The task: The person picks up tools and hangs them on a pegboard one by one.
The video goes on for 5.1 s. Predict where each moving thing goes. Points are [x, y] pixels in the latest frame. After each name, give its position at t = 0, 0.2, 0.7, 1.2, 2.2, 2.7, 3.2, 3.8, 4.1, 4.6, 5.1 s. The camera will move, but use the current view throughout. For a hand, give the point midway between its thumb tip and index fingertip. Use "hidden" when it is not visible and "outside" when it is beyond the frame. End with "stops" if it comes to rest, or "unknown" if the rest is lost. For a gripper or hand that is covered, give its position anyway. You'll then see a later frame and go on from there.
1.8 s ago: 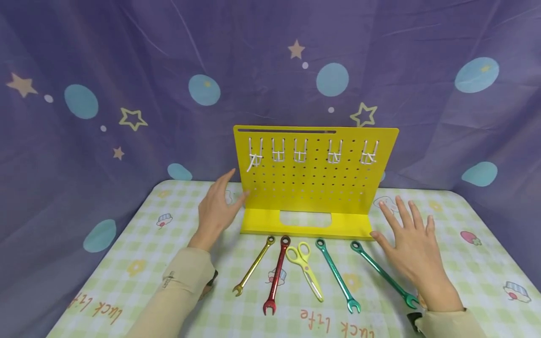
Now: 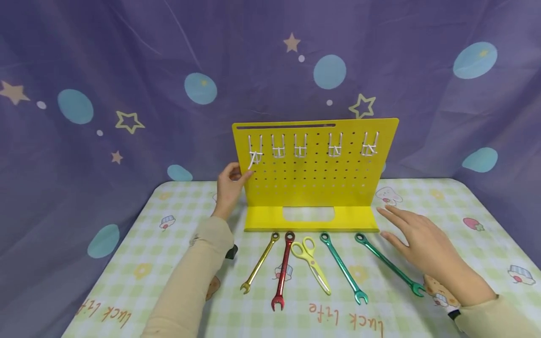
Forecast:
green ratchet wrench: [390, 265] [390, 265] [390, 265] [390, 264] [389, 263] [386, 247] [380, 230] [378, 208] [378, 198] [376, 186] [371, 180]
right hand: [374, 224] [374, 227] [372, 243] [371, 256] [374, 259] [371, 242] [369, 226] [370, 204] [369, 196] [369, 184] [364, 177]

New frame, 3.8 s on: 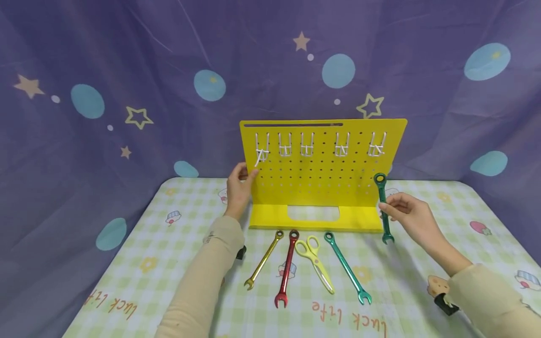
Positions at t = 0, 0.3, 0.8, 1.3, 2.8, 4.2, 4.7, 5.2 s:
green ratchet wrench: [384, 208] [384, 199] [382, 187] [377, 180] [373, 173] [369, 170] stops
right hand: [375, 205] [375, 197] [375, 184] [371, 177] [367, 169] [362, 198] [349, 221] [337, 242]

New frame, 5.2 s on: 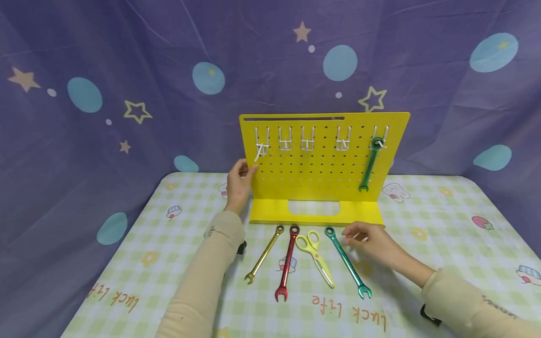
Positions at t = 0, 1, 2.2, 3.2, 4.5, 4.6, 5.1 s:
green ratchet wrench: [347, 262] [347, 262] [353, 256] [350, 230] [352, 186] [353, 183] [351, 176]
right hand: [337, 238] [332, 251] [338, 251] [339, 226] [343, 182] [344, 179] [343, 172]

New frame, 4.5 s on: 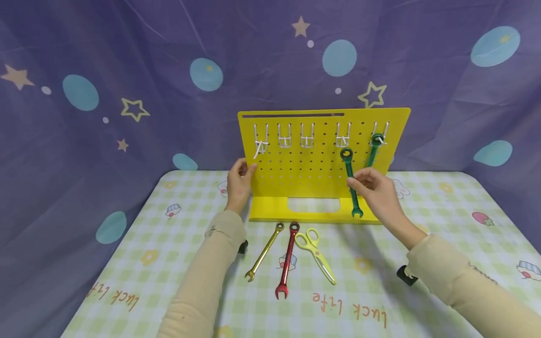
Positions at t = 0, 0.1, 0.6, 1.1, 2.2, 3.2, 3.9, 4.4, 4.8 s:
green ratchet wrench: [352, 183] [353, 180] [351, 173] [349, 168] [343, 164] [339, 162] stops
right hand: [343, 179] [344, 177] [343, 169] [341, 163] [337, 161] [362, 166] [388, 167] [383, 162] [377, 160]

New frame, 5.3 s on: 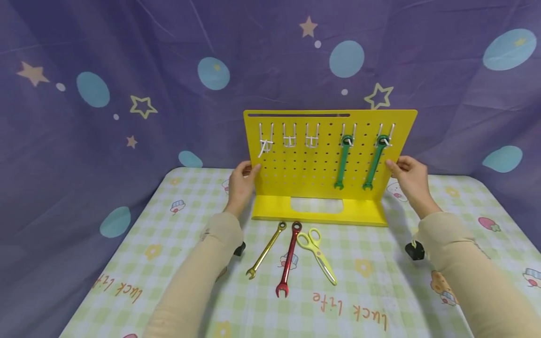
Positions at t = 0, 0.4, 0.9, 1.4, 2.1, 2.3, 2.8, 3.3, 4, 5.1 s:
yellow scissors: [317, 253] [317, 253] [317, 253] [317, 253] [318, 253] [318, 254] [319, 254] [321, 253] [320, 245] [320, 211]
left hand: [251, 164] [244, 168] [255, 183] [284, 217] [307, 250] [309, 250] [311, 257] [311, 260] [312, 251] [312, 216]

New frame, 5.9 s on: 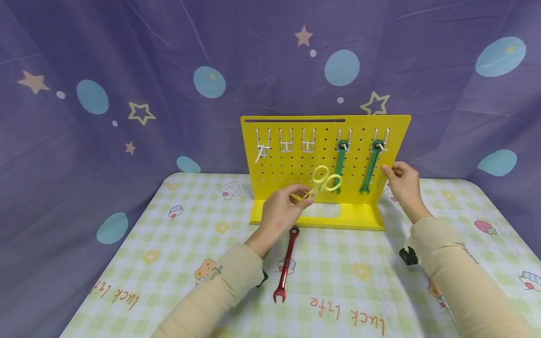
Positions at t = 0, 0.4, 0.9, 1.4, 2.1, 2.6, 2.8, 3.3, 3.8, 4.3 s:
yellow scissors: [315, 190] [314, 180] [309, 171] [308, 166] stops
left hand: [307, 195] [305, 185] [302, 176] [300, 172] [300, 169] [301, 169] [301, 168] [295, 173] [288, 188] [286, 209]

